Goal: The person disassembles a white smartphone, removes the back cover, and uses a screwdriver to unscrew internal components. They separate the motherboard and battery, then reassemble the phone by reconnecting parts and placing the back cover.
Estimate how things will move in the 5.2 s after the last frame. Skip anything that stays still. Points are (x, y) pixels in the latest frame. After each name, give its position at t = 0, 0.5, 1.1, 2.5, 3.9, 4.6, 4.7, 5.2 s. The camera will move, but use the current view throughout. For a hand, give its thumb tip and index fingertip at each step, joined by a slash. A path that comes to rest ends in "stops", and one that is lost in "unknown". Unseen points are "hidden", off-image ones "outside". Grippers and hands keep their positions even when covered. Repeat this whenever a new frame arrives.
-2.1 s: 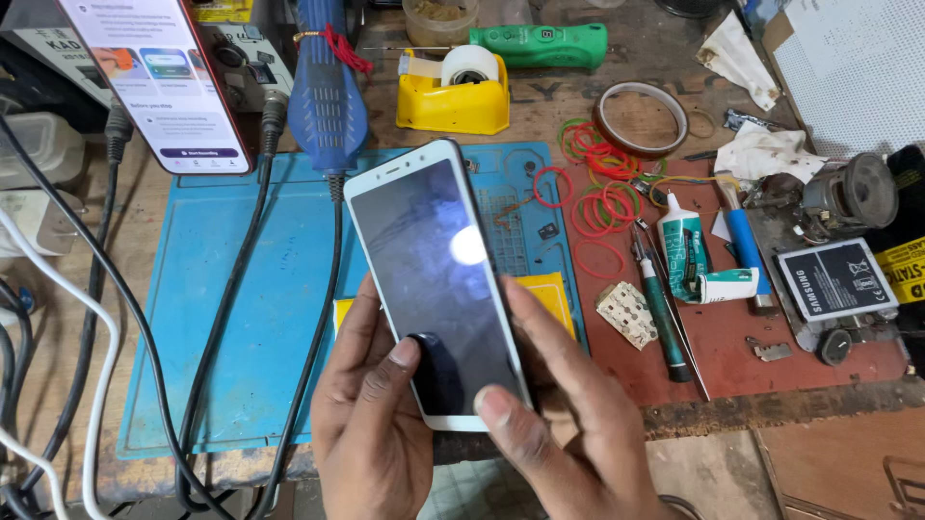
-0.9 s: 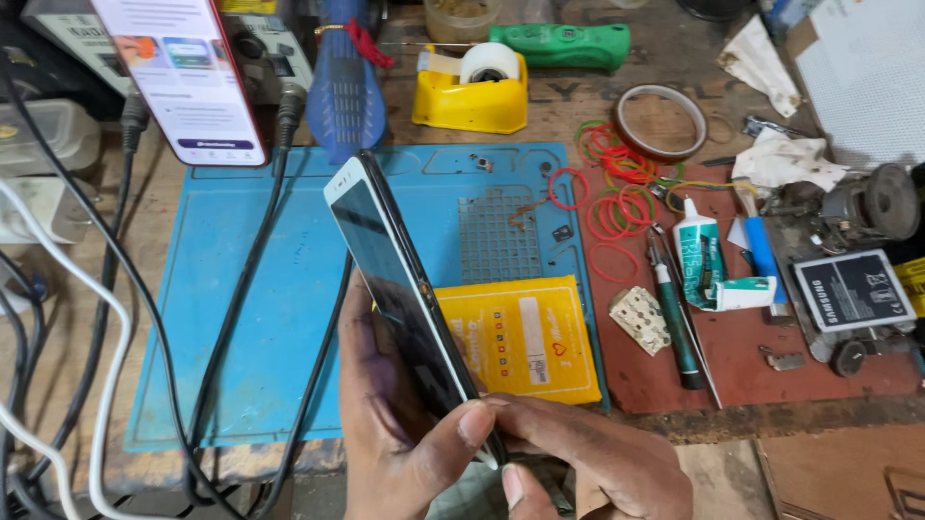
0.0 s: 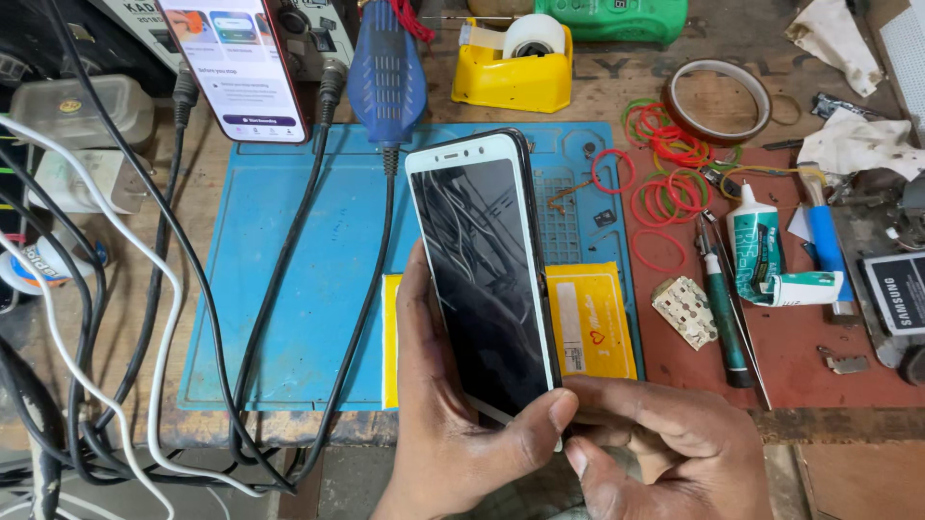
white smartphone: (484, 282) (490, 286) (512, 289) (550, 301) (599, 328) (493, 253) (497, 248) (483, 243)
left hand: (560, 403)/(440, 237) (566, 413)/(440, 238) (583, 406)/(459, 241) (590, 441)/(478, 235) (593, 459)/(504, 256) (543, 361)/(469, 211) (541, 358)/(473, 208) (537, 350)/(455, 217)
right hand: (584, 452)/(569, 387) (589, 426)/(574, 362) (582, 397)/(591, 299) (625, 383)/(623, 282) (726, 291)/(724, 227) (579, 419)/(583, 299) (580, 424)/(580, 322) (569, 392)/(586, 307)

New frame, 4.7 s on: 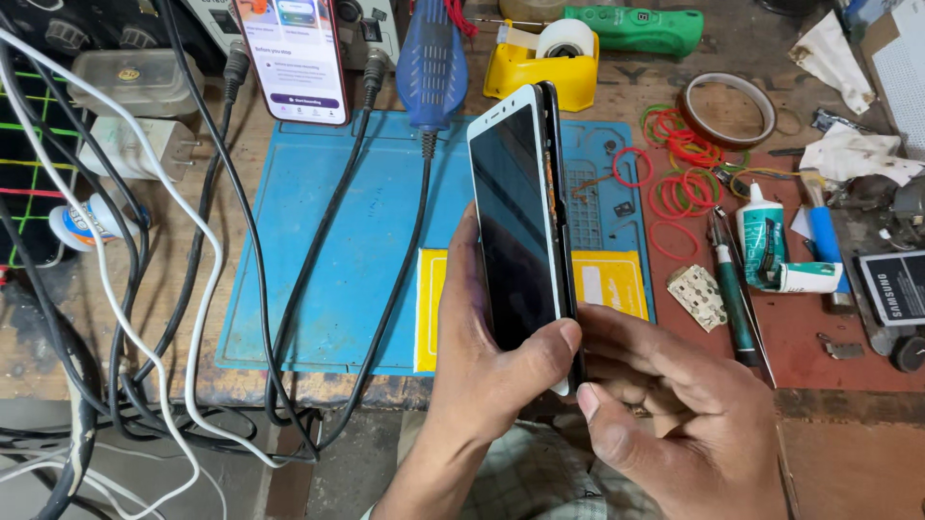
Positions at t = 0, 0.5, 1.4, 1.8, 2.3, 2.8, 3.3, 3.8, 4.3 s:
white smartphone: (520, 234) (505, 231) (545, 241) (516, 201) (513, 217) (527, 228) (550, 243) (532, 231) (556, 230)
left hand: (565, 334)/(497, 197) (560, 328)/(477, 207) (491, 314)/(512, 113) (572, 240)/(508, 156) (584, 271)/(494, 152) (557, 279)/(482, 151) (553, 297)/(492, 162) (600, 278)/(474, 162) (612, 273)/(466, 161)
right hand: (595, 403)/(593, 311) (580, 379)/(599, 297) (654, 258)/(627, 193) (554, 329)/(603, 265) (608, 370)/(624, 317) (597, 385)/(620, 322) (590, 378)/(599, 296) (625, 336)/(623, 294) (620, 322)/(623, 291)

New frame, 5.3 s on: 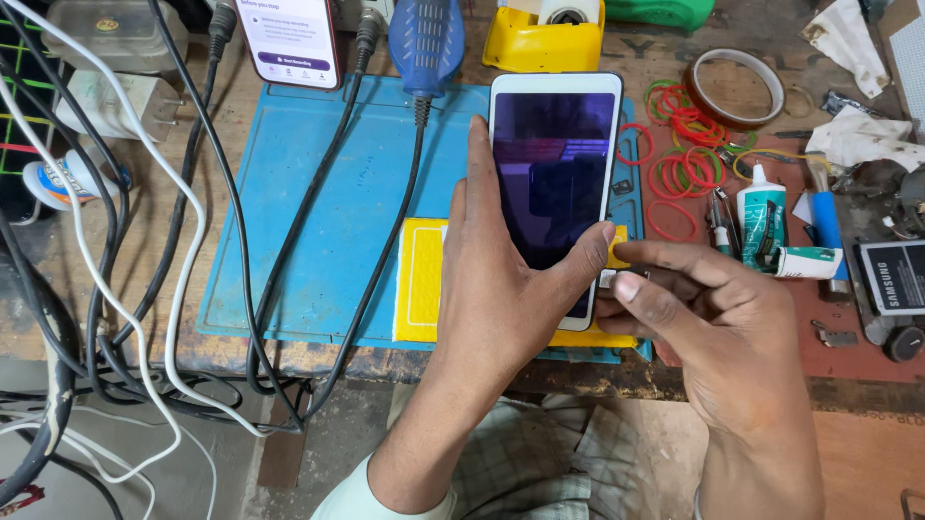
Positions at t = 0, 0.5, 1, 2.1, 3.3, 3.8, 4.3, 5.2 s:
white smartphone: (551, 199) (476, 184) (483, 220) (534, 252) (490, 226) (482, 225) (483, 214) (486, 217)
small SIM card tray: (619, 277) (574, 279) stops
left hand: (609, 237)/(465, 118) (545, 229)/(443, 111) (550, 259)/(463, 133) (567, 312)/(470, 156) (554, 270)/(462, 141) (540, 255)/(461, 137) (524, 222)/(471, 155) (513, 232)/(489, 172)
right hand: (636, 289)/(630, 258) (583, 296)/(592, 280) (578, 345)/(578, 293) (585, 279)/(615, 203) (543, 371)/(555, 293) (539, 389)/(551, 301) (552, 355)/(581, 284) (544, 336)/(598, 269)

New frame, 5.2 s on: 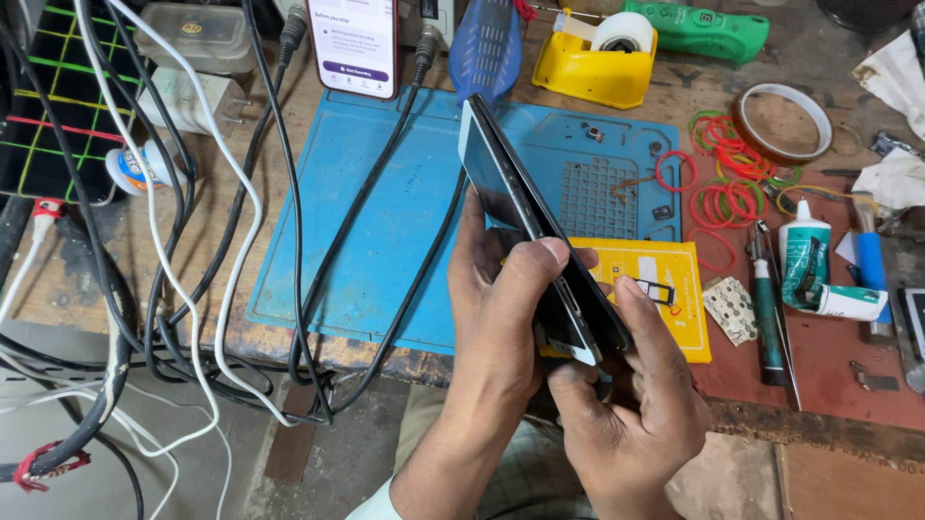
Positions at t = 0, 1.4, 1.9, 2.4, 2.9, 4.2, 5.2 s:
white smartphone: (523, 231) (493, 253) (479, 275) (473, 277) (485, 276) (383, 285) (439, 290)
black phone back cover: (558, 231) (589, 245) (587, 250) (609, 249) (645, 242) (529, 262) (518, 249)
left hand: (551, 248)/(529, 188) (459, 249)/(521, 233) (429, 274)/(490, 239) (416, 280)/(512, 215) (418, 281)/(511, 173) (324, 332)/(385, 192) (383, 312)/(477, 197)
right hand: (570, 354)/(632, 291) (611, 171)/(646, 104) (652, 297)/(669, 234) (673, 300)/(686, 241) (710, 296)/(722, 233) (586, 305)/(617, 261) (665, 307)/(671, 282)

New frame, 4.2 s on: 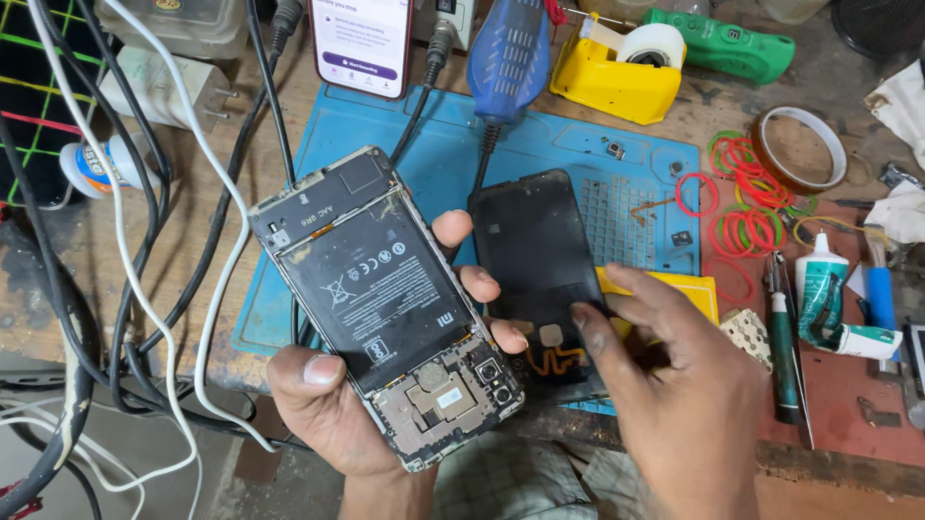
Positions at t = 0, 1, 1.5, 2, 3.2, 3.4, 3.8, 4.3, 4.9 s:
white smartphone: (386, 308) (447, 313) (450, 313) (394, 323) (474, 329) (499, 352) (598, 295) (602, 315) (574, 332)
black phone back cover: (543, 286) (541, 278) (541, 278) (535, 291) (616, 187) stops
small SIM card tray: hidden (646, 308) (636, 255) (623, 186) stops
left hand: (322, 362)/(388, 202) (387, 339)/(488, 211) (386, 334)/(477, 205) (334, 363)/(384, 207) (494, 450)/(424, 266) (549, 518)/(406, 337) (630, 507)/(502, 371) (562, 400)/(495, 245) (496, 397)/(476, 231)
right hand: (589, 323)/(622, 278) (666, 325)/(673, 299) (577, 296)/(582, 244) (521, 404)/(608, 270) (607, 382)/(613, 286) (602, 361)/(617, 271) (633, 280)/(610, 215) (598, 295)/(570, 256) (798, 399)/(809, 397)

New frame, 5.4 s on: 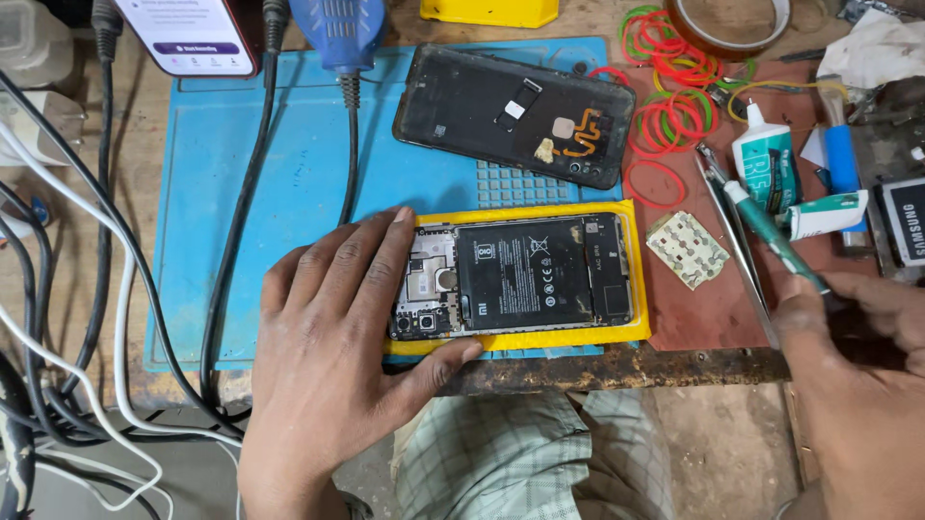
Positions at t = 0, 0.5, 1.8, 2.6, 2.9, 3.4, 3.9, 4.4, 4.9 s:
white smartphone: (509, 276) (508, 275) (471, 287) (511, 271) (514, 273) (537, 282) (528, 271) stops
teal precision screwdriver: (766, 231) (829, 226) outside (735, 260) (393, 165) (347, 148) (395, 185) (442, 173) (372, 176)
left hand: (475, 346)/(398, 210) (490, 343)/(402, 212) (676, 169)/(654, 147) (517, 334)/(357, 222) (530, 347)/(368, 220) (545, 358)/(405, 238) (543, 342)/(389, 215) stops
right hand: (792, 301)/(811, 299) outside/(872, 253) outside (681, 240)/(855, 190) (574, 220)/(672, 156) (604, 235)/(702, 182) (581, 207)/(677, 138) (583, 207)/(686, 120) (545, 209)/(634, 131)

